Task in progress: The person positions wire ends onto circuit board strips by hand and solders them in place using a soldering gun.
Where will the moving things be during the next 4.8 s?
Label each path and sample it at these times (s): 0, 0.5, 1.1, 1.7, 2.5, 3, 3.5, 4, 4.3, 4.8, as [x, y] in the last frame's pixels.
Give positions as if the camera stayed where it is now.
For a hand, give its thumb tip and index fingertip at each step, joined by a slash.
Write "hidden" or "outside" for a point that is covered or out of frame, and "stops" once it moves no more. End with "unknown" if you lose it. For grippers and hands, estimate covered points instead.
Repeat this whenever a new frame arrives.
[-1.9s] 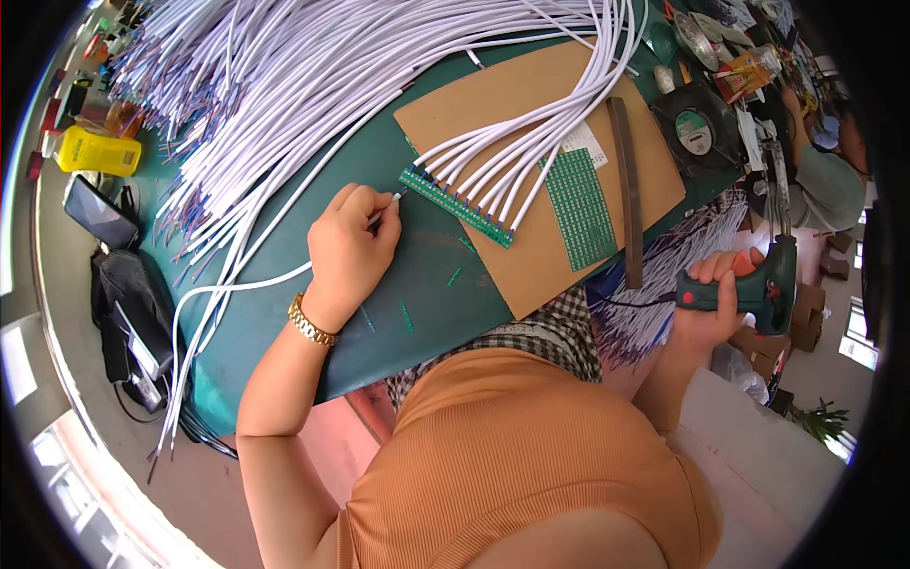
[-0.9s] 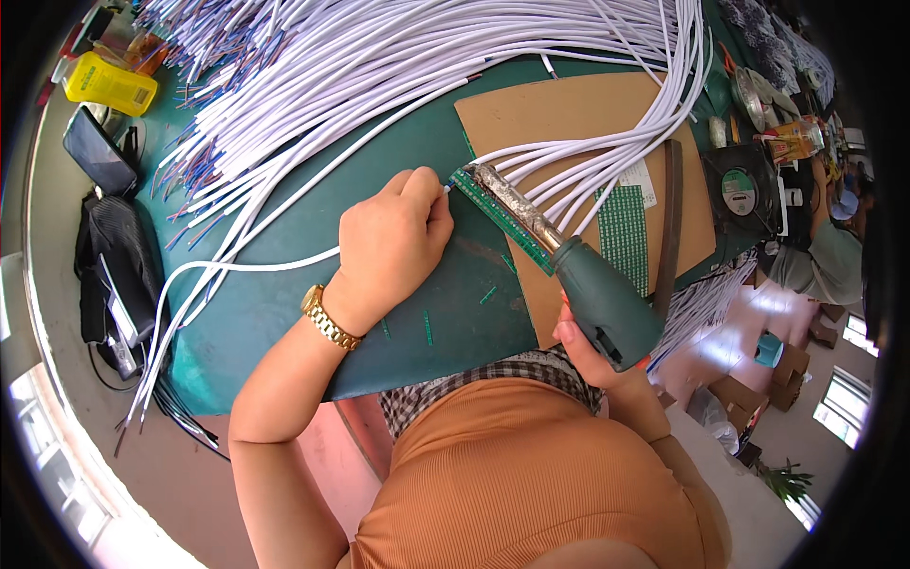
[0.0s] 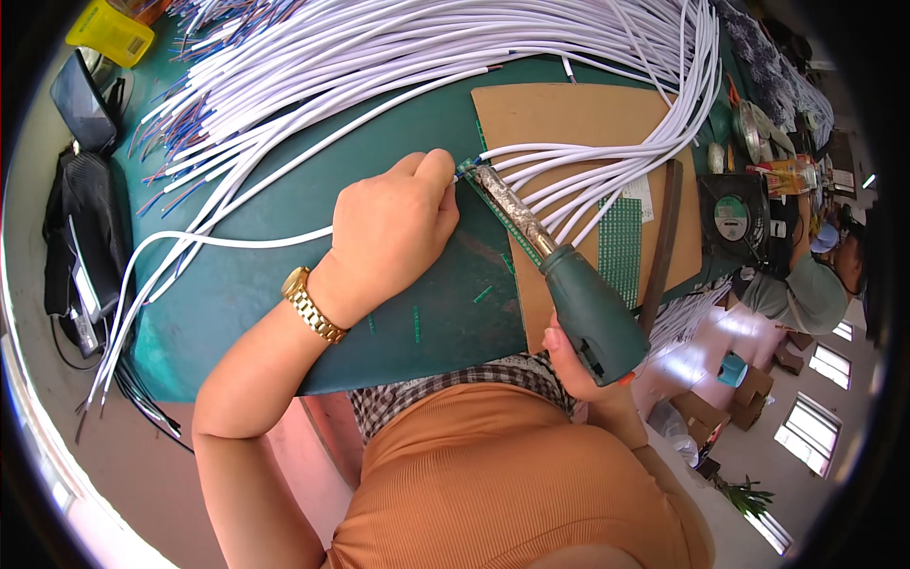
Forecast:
green soldering gun: [589, 307] [594, 307] [609, 306] [632, 292] [680, 248] [669, 278] [622, 270] [625, 306] [614, 307] [615, 304]
white cable: [220, 242] [222, 244] [223, 242] [244, 275] stops
white cable: [270, 179] [270, 179] [270, 179] [278, 174] [294, 278] [341, 314] [304, 297] [275, 300] stops
left hand: [442, 189]/[433, 188] [440, 189]/[435, 187] [443, 187]/[435, 186] [456, 124]/[449, 112] [558, 263]/[538, 262] [547, 320]/[519, 331] [491, 253]/[474, 254] [444, 206]/[432, 209] [447, 210]/[435, 214] [449, 210]/[439, 212]
right hand: [549, 329]/[549, 322] [550, 329]/[552, 329] [558, 337]/[564, 301] [582, 323]/[594, 287] [608, 296]/[627, 236] [575, 328]/[614, 257] [558, 306]/[589, 255] [565, 346]/[578, 301] [556, 346]/[559, 309] [561, 345]/[564, 305]

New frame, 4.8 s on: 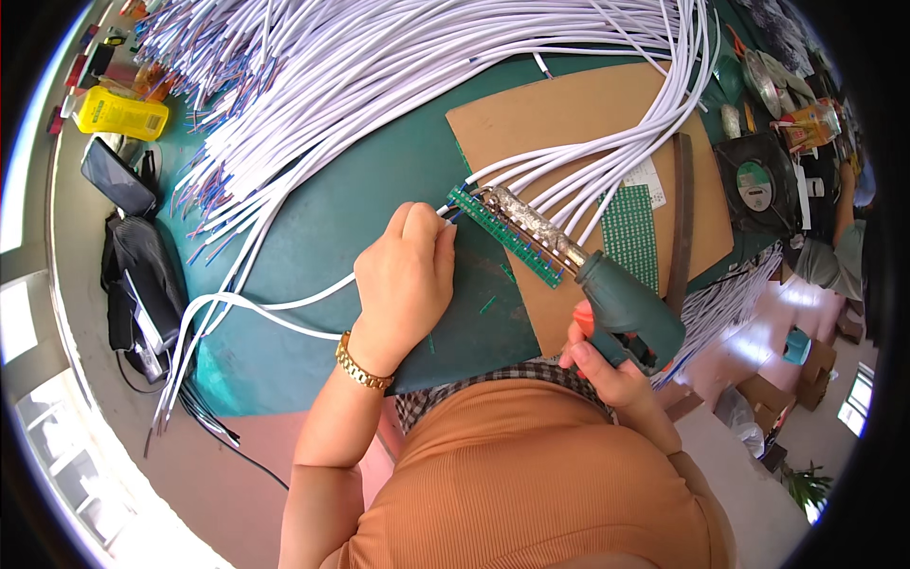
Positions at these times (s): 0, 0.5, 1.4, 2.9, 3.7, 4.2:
green soldering gun: [626, 302] [615, 324] [609, 322] [633, 340] [636, 342] [605, 344]
left hand: [448, 229]/[436, 233] [451, 226]/[441, 237] [453, 226]/[440, 232] [477, 107]/[471, 104] [454, 228]/[440, 231] [459, 226]/[444, 230]
right hand: [571, 348]/[572, 308] [571, 350]/[573, 320] [565, 343]/[566, 338] [578, 356]/[587, 325] [573, 356]/[586, 318] [564, 356]/[564, 348]

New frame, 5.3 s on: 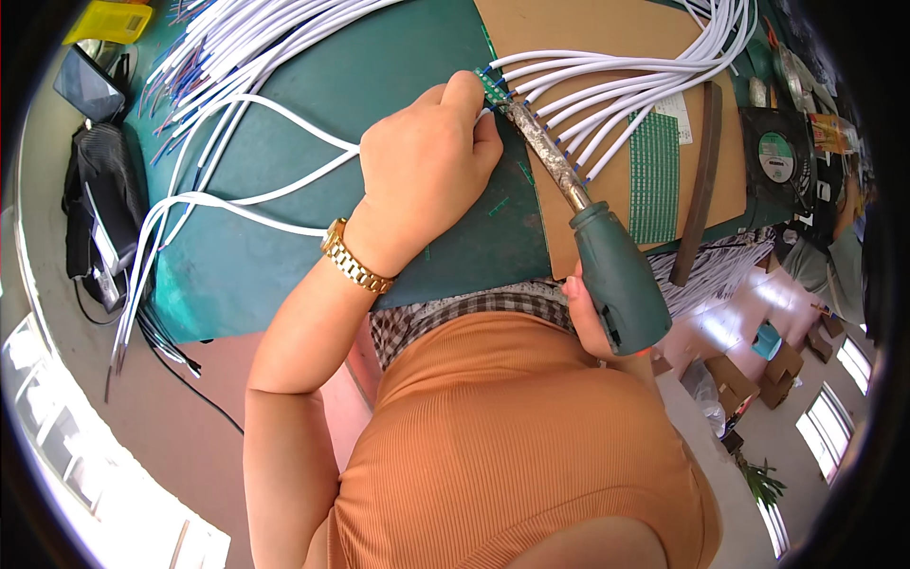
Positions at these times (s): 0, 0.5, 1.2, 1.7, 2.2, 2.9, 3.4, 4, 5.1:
green soldering gun: [617, 273] [622, 283] [622, 272] [644, 271] [655, 247] [638, 249] [656, 246] [671, 254] [634, 283]
white cable: [270, 104] [271, 103] [268, 106] [271, 107] [265, 105] [231, 158] stops
white cable: hidden hidden hidden hidden hidden outside [288, 86] [251, 154] [252, 99]
left hand: [481, 118]/[465, 118] [481, 121]/[463, 119] [481, 121]/[461, 122] [479, 122]/[466, 120] [474, 123]/[460, 121] outside [306, 33]/[291, 12] [520, 128]/[503, 130] [473, 138]/[465, 135]
right hand: [578, 275]/[578, 266] [571, 280]/[576, 263] [571, 281]/[573, 265] [582, 281]/[584, 266] [595, 273]/[603, 239] [584, 274]/[593, 242] [605, 266]/[615, 233] [625, 277]/[634, 235] [574, 300]/[579, 270]

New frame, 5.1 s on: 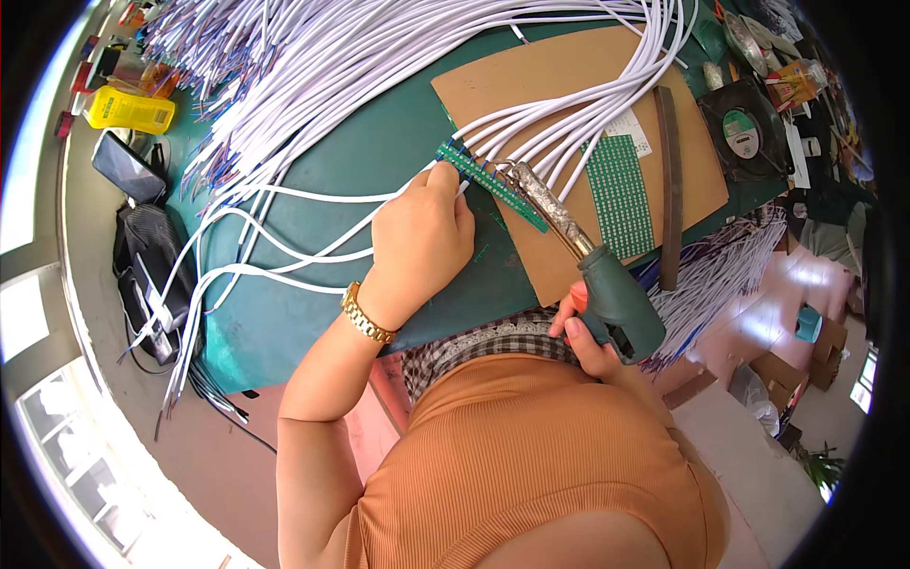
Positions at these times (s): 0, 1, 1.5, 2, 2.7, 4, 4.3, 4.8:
green soldering gun: [619, 296] [594, 302] [598, 299] [611, 300] [612, 295] [649, 275] [663, 252] [667, 259]
white cable: hidden hidden hidden hidden hidden [314, 132] [246, 190] [236, 298]
left hand: [456, 198]/[447, 198] [453, 202]/[445, 200] [456, 199]/[448, 196] [459, 203]/[450, 199] [457, 202]/[448, 198] [233, 156]/[185, 170] [154, 251]/[132, 256] [423, 48]/[415, 41]
right hand: [566, 322]/[565, 293] [558, 321]/[558, 319] [563, 312]/[562, 309] [559, 319]/[559, 309] [565, 315]/[565, 284] [600, 293]/[612, 262] [613, 276]/[621, 245] [617, 278]/[627, 246]

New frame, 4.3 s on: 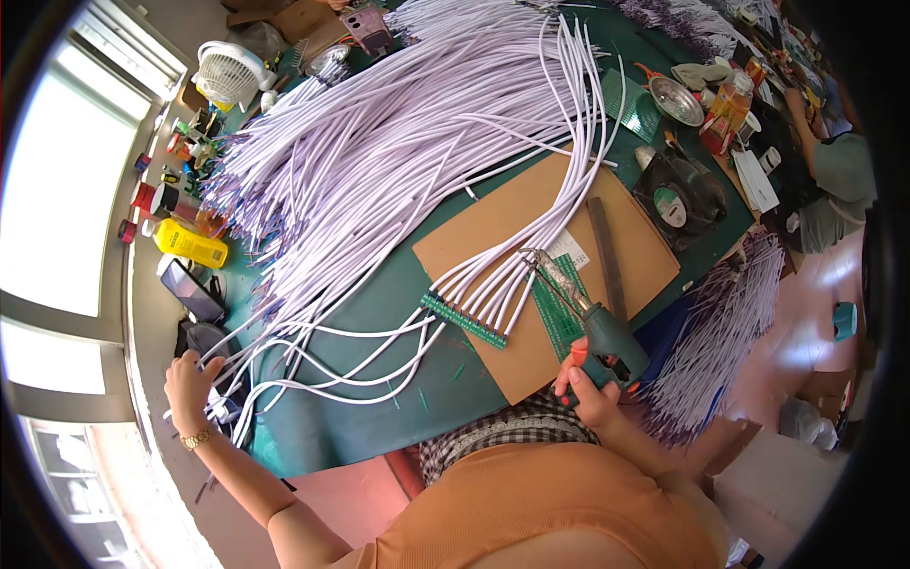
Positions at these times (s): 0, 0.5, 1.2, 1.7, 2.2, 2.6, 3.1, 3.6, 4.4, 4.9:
green soldering gun: [613, 339] [617, 343] [618, 339] [624, 342] [625, 339] [623, 338] [584, 389] [576, 394] [558, 405] [574, 405]
white cable: [291, 324] [286, 401] [270, 452] [271, 454] [272, 454] stops
left hand: [219, 359]/[200, 358] [409, 215]/[403, 210] [442, 336]/[431, 343] [447, 335]/[431, 347] [448, 332]/[434, 344] [449, 326]/[439, 331] [453, 330]/[441, 342] stops
right hand: [571, 369]/[575, 343] [575, 370]/[581, 343] [576, 368]/[582, 339] [583, 371]/[588, 341] [583, 370]/[588, 339] [582, 369]/[588, 337] [549, 409]/[546, 381] [541, 413]/[541, 401] [534, 415]/[533, 404] [549, 417]/[548, 410]

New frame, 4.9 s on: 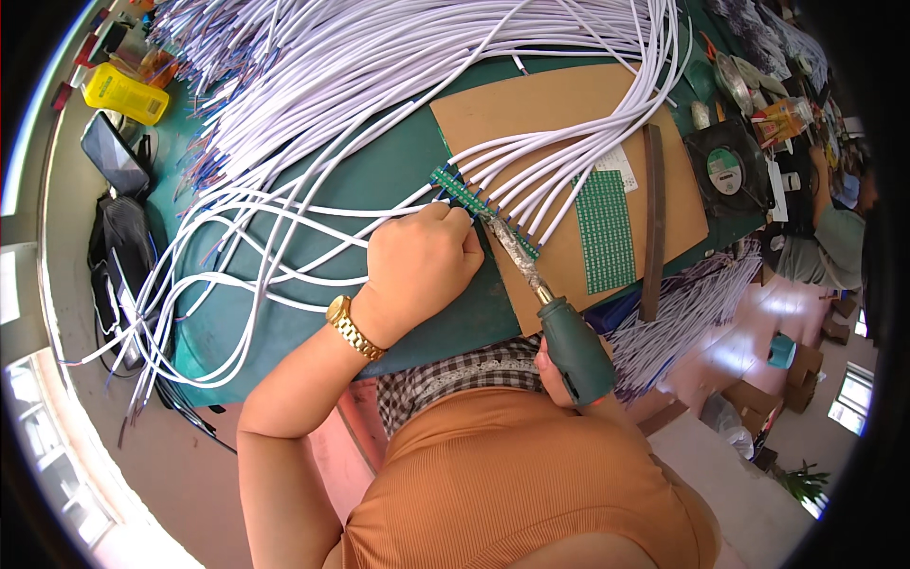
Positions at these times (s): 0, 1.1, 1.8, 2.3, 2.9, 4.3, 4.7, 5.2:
green soldering gun: [574, 347] [609, 332] [599, 344] [596, 343] [594, 349] [607, 348] [593, 342] [606, 347]
white cable: [313, 171] [289, 208] [253, 289] [255, 285] [253, 286] [243, 282] stops
left hand: [465, 230]/[448, 242] [423, 134]/[397, 145] [469, 237]/[448, 233] [467, 233]/[449, 237] [471, 234]/[460, 248] stops
right hand: [543, 355]/[543, 346] [561, 347]/[567, 316] [555, 355]/[563, 323] [551, 359]/[557, 326] [555, 360]/[558, 340] [562, 363]/[566, 354] [555, 356]/[563, 338] [555, 364]/[561, 334]

